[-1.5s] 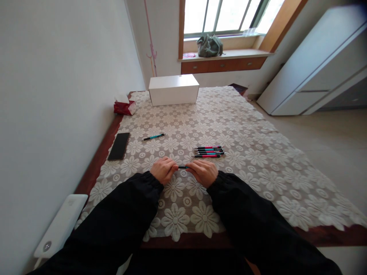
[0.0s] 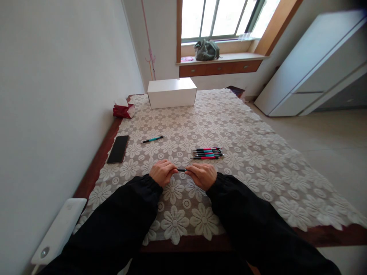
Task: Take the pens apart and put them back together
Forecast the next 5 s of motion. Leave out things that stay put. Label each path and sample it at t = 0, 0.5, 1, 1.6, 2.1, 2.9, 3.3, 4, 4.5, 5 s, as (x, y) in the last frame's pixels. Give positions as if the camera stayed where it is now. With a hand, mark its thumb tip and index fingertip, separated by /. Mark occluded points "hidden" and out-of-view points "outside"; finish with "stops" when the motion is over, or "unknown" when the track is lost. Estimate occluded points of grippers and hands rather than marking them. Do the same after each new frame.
teal pen with black grip: (183, 170) (186, 163) (184, 164) (184, 164) (184, 165) (185, 163) (200, 156) stops
teal pen with black grip: (153, 140) (153, 140) (153, 140) (153, 140) (153, 140) (153, 140) (153, 140) (157, 142) (161, 142) (164, 143)
left hand: (177, 170)/(176, 172) (175, 166)/(174, 166) (173, 167)/(174, 166) (174, 167)/(173, 167) (174, 167)/(174, 167) (173, 166)/(173, 162) (160, 155)/(156, 143) (158, 146)/(157, 140) (159, 145)/(161, 142) (162, 146)/(165, 141)
right hand: (185, 172)/(186, 171) (194, 162)/(191, 156) (190, 165)/(186, 165) (197, 159)/(190, 164) (192, 165)/(187, 160) (192, 165)/(188, 163) (203, 156)/(202, 155) (203, 156)/(202, 154) (204, 155)/(201, 153) (197, 162)/(197, 147)

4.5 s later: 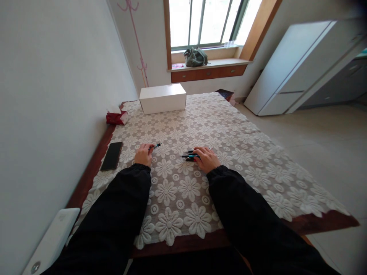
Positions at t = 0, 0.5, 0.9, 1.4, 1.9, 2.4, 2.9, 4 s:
teal pen with black grip: (154, 147) (156, 147) (175, 161) (177, 166) (176, 171) stops
left hand: (152, 149)/(154, 146) (155, 150)/(158, 145) (173, 164)/(175, 160) (171, 168)/(171, 167) (172, 170)/(170, 174) (175, 174)/(175, 171) (176, 175)/(176, 172) (175, 174)/(172, 175)
right hand: (195, 157)/(192, 155) (189, 163)/(189, 150) (184, 166)/(182, 157) (183, 166)/(181, 167) (182, 172)/(184, 174) (180, 174)/(182, 173) (179, 174)/(179, 173) (178, 174)/(179, 173)

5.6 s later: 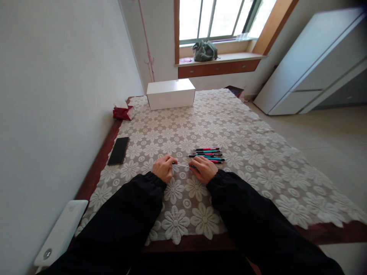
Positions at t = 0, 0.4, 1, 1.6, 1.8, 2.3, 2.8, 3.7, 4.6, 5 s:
black pen grip section: (174, 163) (174, 164) (176, 166) (178, 166) (178, 167) (180, 167) (180, 167) hidden hidden hidden
left hand: (170, 166)/(177, 164) (171, 166)/(177, 165) (172, 167)/(178, 166) (178, 170)/(186, 170) (178, 170)/(187, 170) (180, 170)/(183, 168) (179, 169)/(181, 168) (181, 172)/(181, 170) stops
right hand: (190, 168)/(190, 168) (190, 167)/(190, 166) (192, 167)/(190, 163) (187, 170)/(187, 170) (186, 172)/(187, 171) (190, 169)/(183, 169) (191, 168)/(184, 169) (190, 173)/(182, 173) (189, 172)/(184, 171) (187, 172)/(185, 170)

